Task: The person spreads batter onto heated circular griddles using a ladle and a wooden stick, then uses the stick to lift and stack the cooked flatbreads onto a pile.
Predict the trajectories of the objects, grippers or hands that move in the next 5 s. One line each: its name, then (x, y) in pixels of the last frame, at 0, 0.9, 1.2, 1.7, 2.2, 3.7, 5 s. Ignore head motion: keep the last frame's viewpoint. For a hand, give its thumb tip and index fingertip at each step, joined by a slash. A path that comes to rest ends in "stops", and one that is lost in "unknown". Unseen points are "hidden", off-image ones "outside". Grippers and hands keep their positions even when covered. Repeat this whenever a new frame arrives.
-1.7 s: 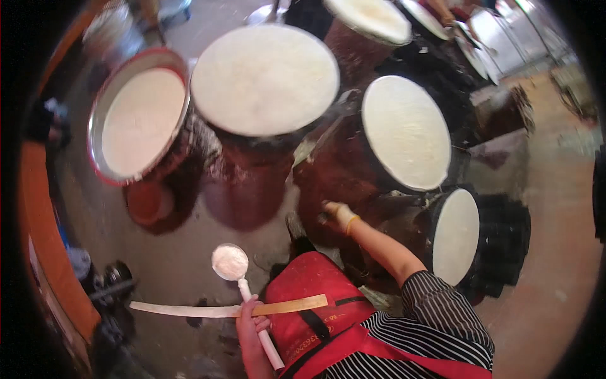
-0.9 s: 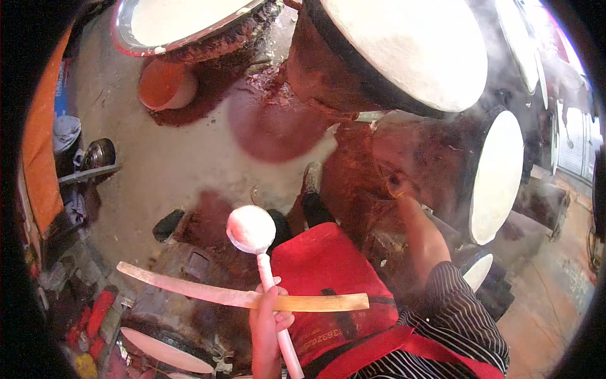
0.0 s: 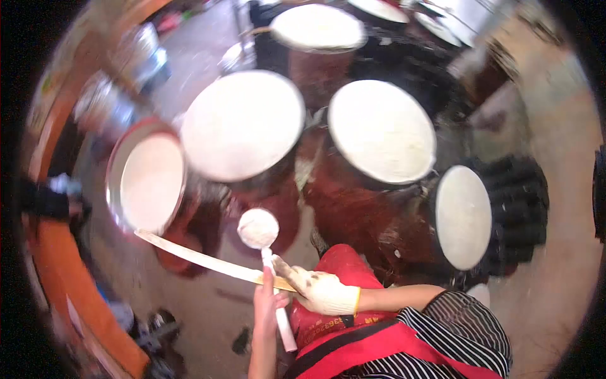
ladle with pale handle: (268, 261) (267, 192) (246, 156) (196, 118) (160, 145) (111, 162) (199, 99)
long flat wooden stick: (223, 267) (300, 115) (327, 72) outside (375, 31) (133, 161) (333, 134)
thin round flatbread: (382, 131) (382, 131) (391, 120) outside (320, 27) stops
left hand: (266, 269)/(278, 274) (264, 207)/(274, 204) (239, 169)/(250, 168) (188, 135)/(199, 133) (156, 165)/(168, 165) (115, 164)/(117, 160) (181, 103)/(189, 113)
right hand: (299, 294)/(284, 259) (355, 151)/(358, 145) (389, 106)/(391, 103) outside (355, 43)/(357, 46) (178, 185)/(160, 165) (344, 230)/(348, 210)

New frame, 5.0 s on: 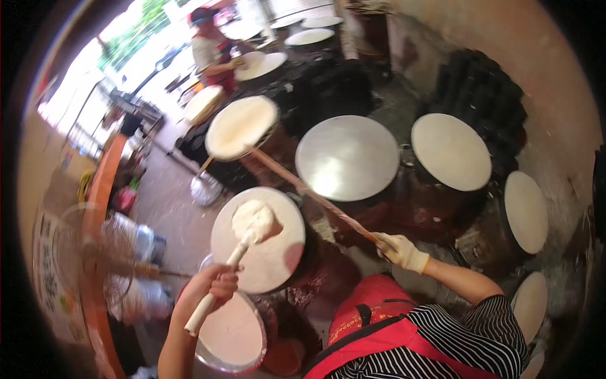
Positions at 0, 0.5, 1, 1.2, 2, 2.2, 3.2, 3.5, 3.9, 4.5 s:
ladle with pale handle: (237, 254) (373, 127) (329, 92) (310, 119) (293, 234) (295, 238) (340, 252) (344, 255) (338, 243) (292, 276)
long flat wooden stick: (322, 201) (400, 135) (382, 143) (393, 152) (363, 148) (351, 152) (355, 150) (361, 128) (390, 157) (335, 179)
left hand: (228, 264)/(238, 265) (372, 142)/(366, 136) (334, 102)/(340, 107) (317, 135)/(322, 144) (315, 245)/(313, 251) (319, 246)/(317, 254) (363, 251)/(359, 249) (369, 257)/(365, 254) (361, 251)/(357, 247) (312, 294)/(311, 287)
right hand: (379, 247)/(371, 233) (422, 170)/(417, 161) (393, 170)/(390, 162) (394, 179)/(395, 170) (366, 166)/(365, 160) (368, 166)/(364, 162) (381, 157)/(372, 155) (383, 141)/(376, 142) (409, 165)/(401, 165) (348, 219)/(342, 212)

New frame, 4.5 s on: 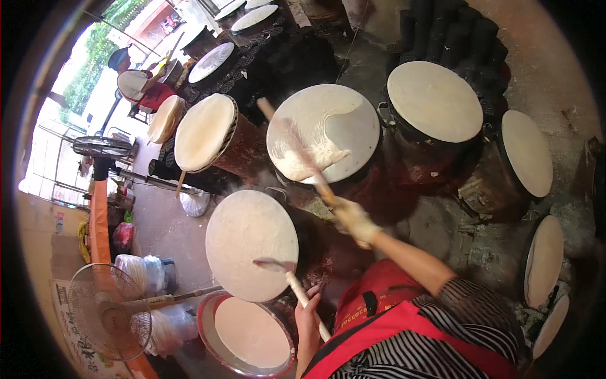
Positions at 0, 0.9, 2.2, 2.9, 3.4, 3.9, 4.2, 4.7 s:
ladle with pale handle: (293, 282) (306, 283) (322, 233) (334, 217) (332, 177) (315, 238) (334, 258) (496, 248)
long flat wooden stick: (310, 166) (321, 185) (348, 132) (352, 135) (352, 159) (368, 190) (376, 221) (535, 227)
left hand: (318, 296)/(315, 288) (331, 299)/(326, 289) (339, 242)/(342, 242) (343, 225)/(347, 227) (337, 174)/(340, 175) (316, 241)/(321, 245) (333, 263)/(336, 269) (484, 255)/(485, 261)
right hand: (335, 206)/(327, 200) (345, 208)/(341, 196) (372, 159)/(367, 150) (392, 153)/(384, 151) (399, 182)/(390, 176) (409, 220)/(406, 201) (410, 255)/(413, 234) (527, 265)/(534, 263)

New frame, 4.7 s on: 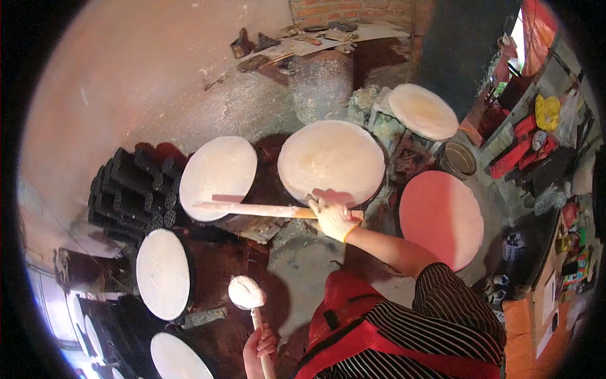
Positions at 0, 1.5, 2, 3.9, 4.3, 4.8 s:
ladle with pale handle: (256, 315) (347, 122) (349, 137) (288, 285) (302, 299) (290, 278)
long flat wooden stick: (270, 210) (472, 138) (400, 165) (368, 145) (348, 147) (373, 158)
left hand: (257, 334)/(262, 334) (348, 133)/(351, 136) (342, 156)/(343, 151) (294, 272)/(296, 276) (310, 288)/(315, 288) (299, 270)/(304, 268)
right hand: (314, 219)/(314, 206) (448, 137)/(445, 137) (393, 205)/(398, 196) (379, 163)/(375, 160) (382, 163)/(374, 162) (391, 197)/(385, 190)

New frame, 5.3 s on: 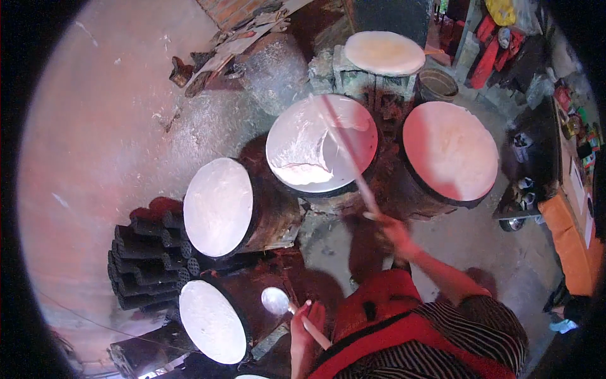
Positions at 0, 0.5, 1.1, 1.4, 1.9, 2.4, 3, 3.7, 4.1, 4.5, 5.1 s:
ladle with pale handle: (294, 312) (288, 348) (314, 310) (330, 299) (350, 271) (311, 260) (318, 238) (313, 175) (297, 247) (334, 292) (420, 254)
long flat wooden stick: (350, 163) (285, 188) (319, 199) (372, 166) (363, 116) (339, 150) (352, 146) (354, 168) (345, 181) (361, 208) (438, 82)
left hand: (306, 306)/(309, 303) (296, 348)/(300, 338) (328, 307)/(332, 303) (344, 293)/(347, 289) (363, 268)/(365, 266) (328, 261)/(330, 262) (327, 248)/(326, 249) (301, 196)/(306, 193) (298, 255)/(301, 255) (339, 304)/(341, 299) (427, 273)/(423, 264)
right hand: (379, 229)/(372, 219) (286, 219)/(286, 210) (337, 222)/(335, 218) (384, 194)/(376, 192) (371, 142)/(370, 134) (358, 177)/(355, 172) (380, 179)/(378, 168) (373, 212)/(367, 200) (384, 223)/(383, 206) (417, 229)/(412, 213) (466, 104)/(463, 104)

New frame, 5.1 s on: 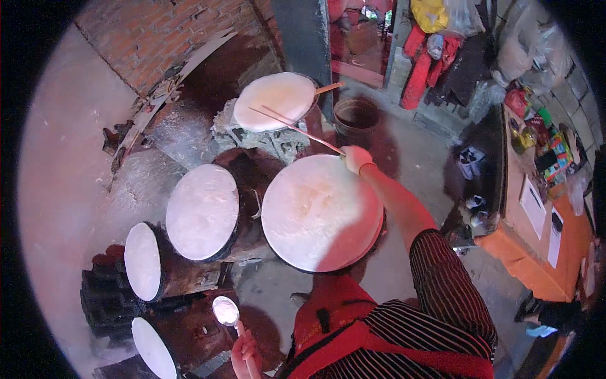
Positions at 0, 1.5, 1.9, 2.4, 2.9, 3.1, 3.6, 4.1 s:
ladle with pale handle: (240, 328) (187, 229) (185, 227) (191, 246) (298, 373) outside outside outside
long flat wooden stick: (308, 135) (245, 14) (246, 142) (246, 136) (238, 330) outside outside outside
thin round flatbread: (322, 213) (253, 63) (265, 100) (273, 103) stops
left hand: (242, 344)/(245, 335) (189, 240)/(195, 237) (186, 238)/(195, 235) (195, 264)/(198, 262) outside/(310, 372) outside outside outside
right hand: (345, 154)/(344, 153) (253, 30)/(262, 21) (279, 129)/(274, 121) (279, 125)/(274, 116) (286, 307)/(281, 308) (331, 368)/(323, 371) outside outside

